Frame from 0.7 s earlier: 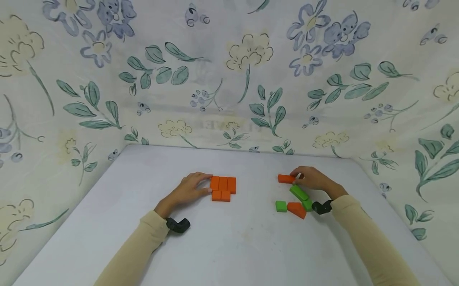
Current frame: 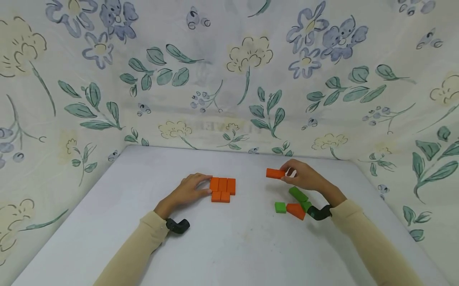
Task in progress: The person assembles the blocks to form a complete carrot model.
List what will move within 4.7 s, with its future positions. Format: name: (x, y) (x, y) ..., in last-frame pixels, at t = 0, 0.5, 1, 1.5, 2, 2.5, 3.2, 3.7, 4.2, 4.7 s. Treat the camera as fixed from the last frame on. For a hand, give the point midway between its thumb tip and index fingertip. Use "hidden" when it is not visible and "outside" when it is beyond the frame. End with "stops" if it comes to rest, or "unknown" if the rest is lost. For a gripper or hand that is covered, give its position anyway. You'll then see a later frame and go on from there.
orange rectangular block: (275, 173) (254, 178) (234, 188) (222, 198) (221, 202) stops
right hand: (276, 176) (256, 182) (236, 191) (224, 201) (222, 203) stops

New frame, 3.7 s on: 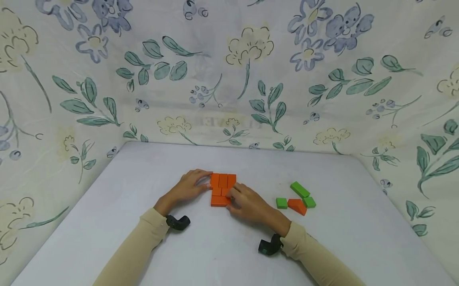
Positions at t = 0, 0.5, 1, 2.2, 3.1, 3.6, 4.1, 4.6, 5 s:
long green rectangular block: (299, 190) (299, 190) (299, 190) (299, 190) (301, 189) (301, 189) (299, 180) (273, 165) (246, 160)
right hand: (223, 203) (223, 203) (223, 203) (286, 188) (300, 192) (300, 192) (299, 184) (274, 167) (246, 162)

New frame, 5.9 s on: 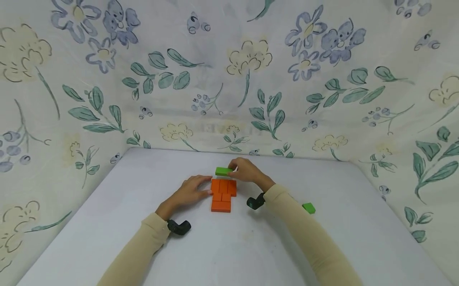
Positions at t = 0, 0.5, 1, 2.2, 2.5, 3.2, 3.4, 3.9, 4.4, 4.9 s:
right hand: (224, 172) (224, 176) (223, 175) (222, 176) (222, 174) (246, 171) (259, 179) (281, 203) (278, 208) (278, 207)

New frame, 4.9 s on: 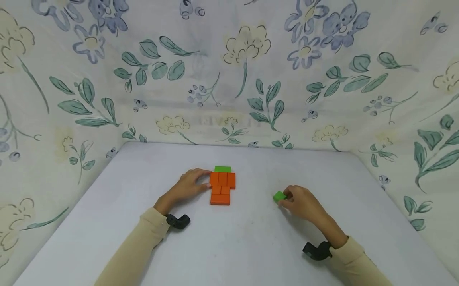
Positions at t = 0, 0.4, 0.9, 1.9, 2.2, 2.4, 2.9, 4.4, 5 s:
small green square block: (279, 196) (278, 190) (276, 184) (255, 162) (248, 160) (244, 159) (236, 160) (234, 166) (233, 166)
right hand: (277, 201) (276, 193) (275, 187) (253, 165) (246, 163) (241, 162) (234, 162) (231, 168) (231, 169)

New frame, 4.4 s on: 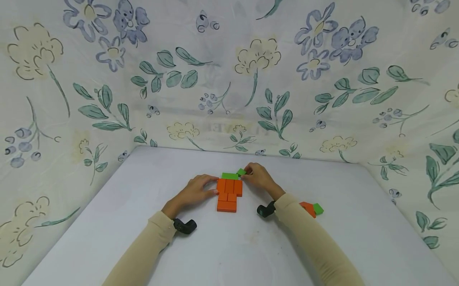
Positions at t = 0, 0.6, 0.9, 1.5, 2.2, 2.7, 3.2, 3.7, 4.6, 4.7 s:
right hand: (238, 175) (238, 175) (240, 174) (249, 187) (320, 202) (316, 210) stops

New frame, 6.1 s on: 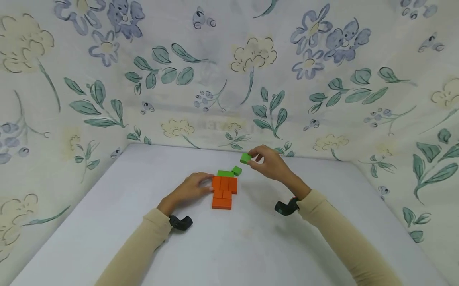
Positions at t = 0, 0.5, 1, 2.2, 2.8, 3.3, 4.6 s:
small green square block: (245, 158) (225, 155) (218, 163) (217, 169) stops
orange trapezoid block: (301, 206) (301, 206) (301, 206) (301, 206) (301, 206) hidden (292, 206)
right hand: (244, 160) (222, 157) (215, 163) (214, 168) (214, 167) (233, 164) (288, 209)

